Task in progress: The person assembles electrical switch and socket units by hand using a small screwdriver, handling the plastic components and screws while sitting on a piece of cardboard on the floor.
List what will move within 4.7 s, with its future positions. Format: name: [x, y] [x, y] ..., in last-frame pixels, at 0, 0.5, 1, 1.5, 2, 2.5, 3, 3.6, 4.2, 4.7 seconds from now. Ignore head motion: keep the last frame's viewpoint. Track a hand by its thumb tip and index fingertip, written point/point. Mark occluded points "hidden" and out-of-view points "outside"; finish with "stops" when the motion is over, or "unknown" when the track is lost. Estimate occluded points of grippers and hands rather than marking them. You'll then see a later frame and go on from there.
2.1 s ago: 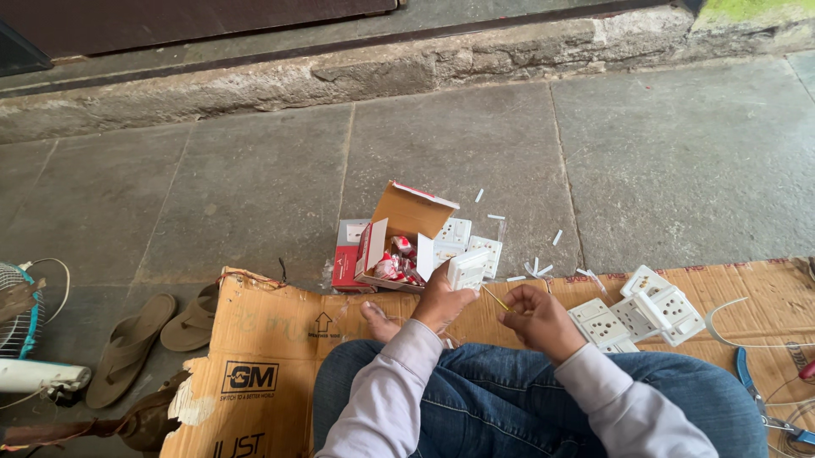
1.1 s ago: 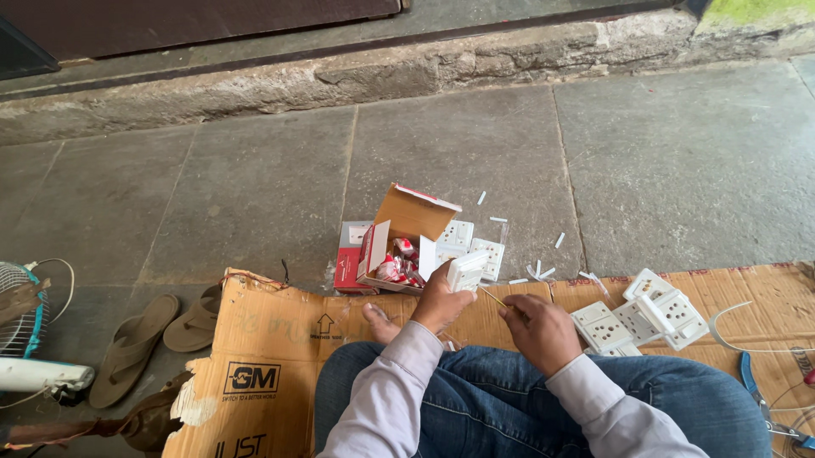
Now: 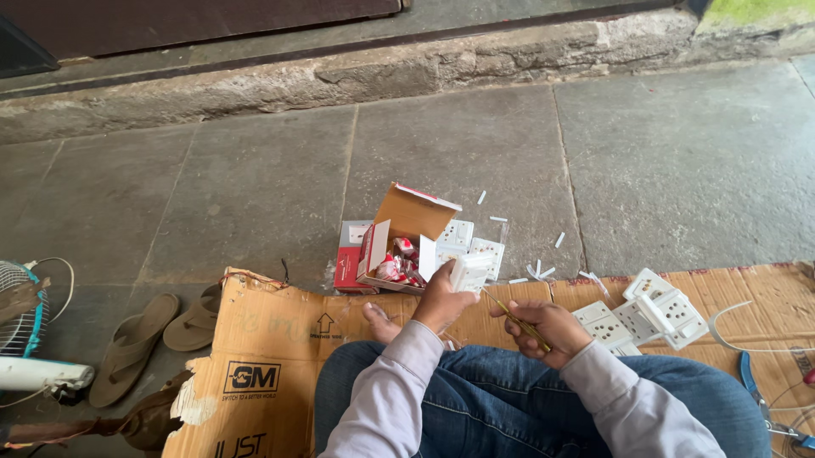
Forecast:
small yellow-handled screwdriver: [517, 321] [522, 281] [513, 295] [514, 301] [516, 302] [513, 303] [510, 302] [510, 305] stops
right hand: [515, 304]/[499, 316] [532, 288]/[523, 282] [513, 303]/[516, 291] [509, 303]/[515, 292] [509, 303]/[514, 293] [506, 306]/[508, 294] [505, 309]/[505, 294] [504, 311]/[508, 301] [507, 298]/[503, 305] [502, 308]/[503, 305]

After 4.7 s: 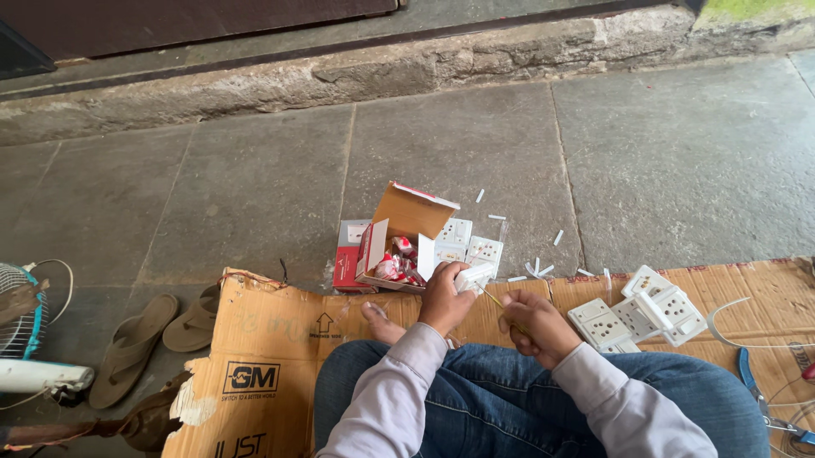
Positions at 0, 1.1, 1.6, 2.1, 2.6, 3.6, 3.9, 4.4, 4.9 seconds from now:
small yellow-handled screwdriver: [507, 309] [505, 307] [504, 309] [535, 269] [533, 285] [497, 248] [493, 252] [545, 279] [535, 283]
white switch and socket unit: [475, 277] [473, 279] [477, 281] [481, 285] [501, 301] hidden hidden hidden [583, 314]
white switch and socket unit: [484, 254] [484, 254] [484, 254] [484, 254] [484, 254] [481, 253] [478, 251] [497, 279] [495, 294]
left hand: [471, 289]/[466, 271] [473, 291]/[467, 271] [473, 293]/[469, 272] [476, 284]/[478, 266] [483, 281]/[497, 281] [499, 339]/[483, 324] [493, 317]/[476, 304] [483, 275]/[494, 268] [502, 295]/[504, 274]
right hand: [499, 306]/[501, 304] [500, 307]/[506, 302] [503, 305]/[495, 307] [527, 281]/[525, 279] [520, 291]/[518, 282] [481, 271]/[497, 235] [484, 265]/[491, 239] [524, 285]/[528, 280] [511, 301]/[512, 269]

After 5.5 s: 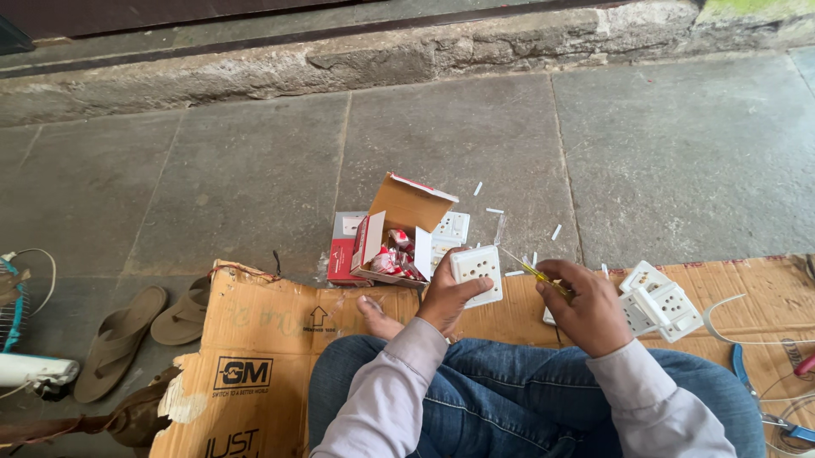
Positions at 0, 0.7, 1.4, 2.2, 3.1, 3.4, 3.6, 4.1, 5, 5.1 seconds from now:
small yellow-handled screwdriver: [537, 274] [535, 286] [528, 288] [524, 296] stops
right hand: [540, 287]/[539, 268] [537, 295]/[534, 282] [528, 301]/[526, 290] [522, 301]/[533, 295] [519, 299]/[533, 289] [520, 299]/[538, 288] [517, 300]/[537, 286] [521, 295]/[535, 296] stops

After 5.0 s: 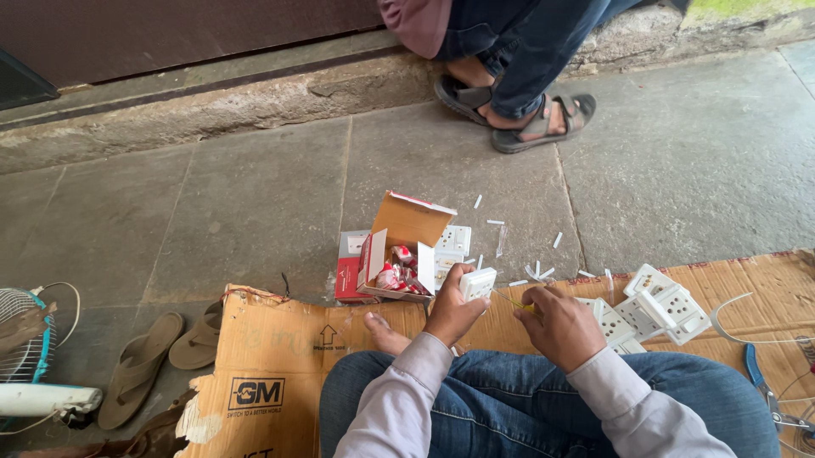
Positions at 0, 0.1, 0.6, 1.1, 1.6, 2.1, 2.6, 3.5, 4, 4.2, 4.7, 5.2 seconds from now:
small yellow-handled screwdriver: [526, 307] [522, 307] [534, 297] [523, 299] [520, 301] [515, 308] [514, 308] [516, 313] [515, 312] [515, 314] stops
right hand: [518, 311]/[529, 304] [519, 310]/[530, 311] [534, 298]/[534, 299] [519, 306]/[525, 292] [517, 307]/[522, 295] [509, 313]/[517, 294] [507, 309]/[519, 304] [506, 314]/[518, 301] [509, 312]/[517, 309] [512, 311]/[511, 314] [505, 315]/[509, 311] [510, 312]/[502, 325]

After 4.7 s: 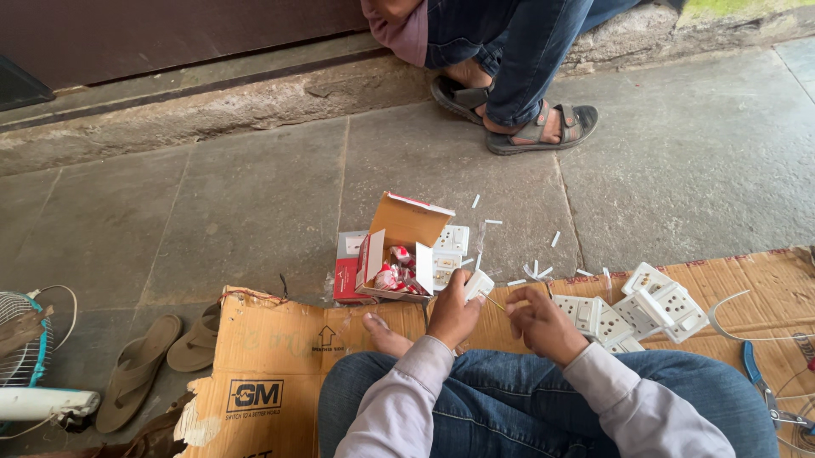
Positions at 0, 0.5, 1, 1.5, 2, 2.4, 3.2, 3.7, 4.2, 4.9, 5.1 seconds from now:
small yellow-handled screwdriver: [511, 312] [507, 315] [506, 314] [505, 314] [521, 295] hidden hidden hidden [526, 296] [533, 313] [527, 299]
white switch and socket unit: [478, 286] [477, 287] [479, 288] [478, 290] [469, 281] [472, 286] [475, 290] [479, 299] [490, 306] [492, 281] [488, 286]
left hand: [480, 295]/[471, 280] [481, 297]/[474, 280] [481, 299]/[475, 281] [481, 300]/[475, 283] [476, 292]/[466, 275] [479, 294]/[467, 278] [480, 298]/[469, 280] [486, 296]/[473, 283] [488, 290]/[487, 286] [483, 285]/[483, 273] [478, 284]/[482, 272]
right hand: [504, 315]/[507, 310] [509, 311]/[501, 325] [508, 312]/[500, 319] [504, 319]/[502, 308] [518, 307]/[513, 298] [547, 302]/[551, 284] [518, 280]/[529, 261] [514, 276]/[527, 257] [504, 304]/[502, 295] [514, 291]/[510, 297] [504, 300]/[506, 300]

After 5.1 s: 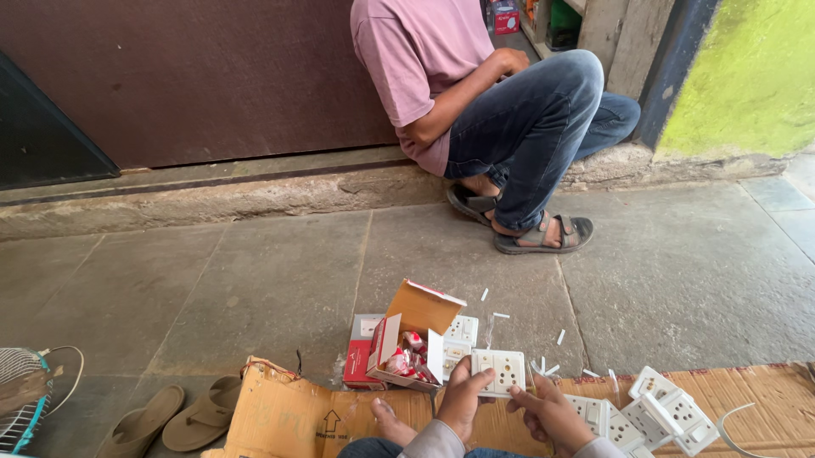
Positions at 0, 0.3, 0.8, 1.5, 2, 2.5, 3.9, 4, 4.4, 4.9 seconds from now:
small yellow-handled screwdriver: [536, 391] [539, 391] [525, 405] [538, 368] [537, 363] [527, 375] [520, 384] [525, 388] [523, 385] [530, 393]
white switch and socket unit: [498, 373] [498, 376] [488, 378] [481, 379] [479, 378] [473, 369] [476, 361] [477, 360] [479, 363] [479, 368]
right hand: [514, 390]/[515, 390] [515, 389]/[517, 391] [503, 401]/[501, 395] [536, 383]/[535, 359] [542, 374]/[545, 363] [539, 390]/[537, 377] [521, 388]/[531, 373] [517, 393]/[531, 376] [522, 392]/[533, 382] [525, 395]/[535, 382]

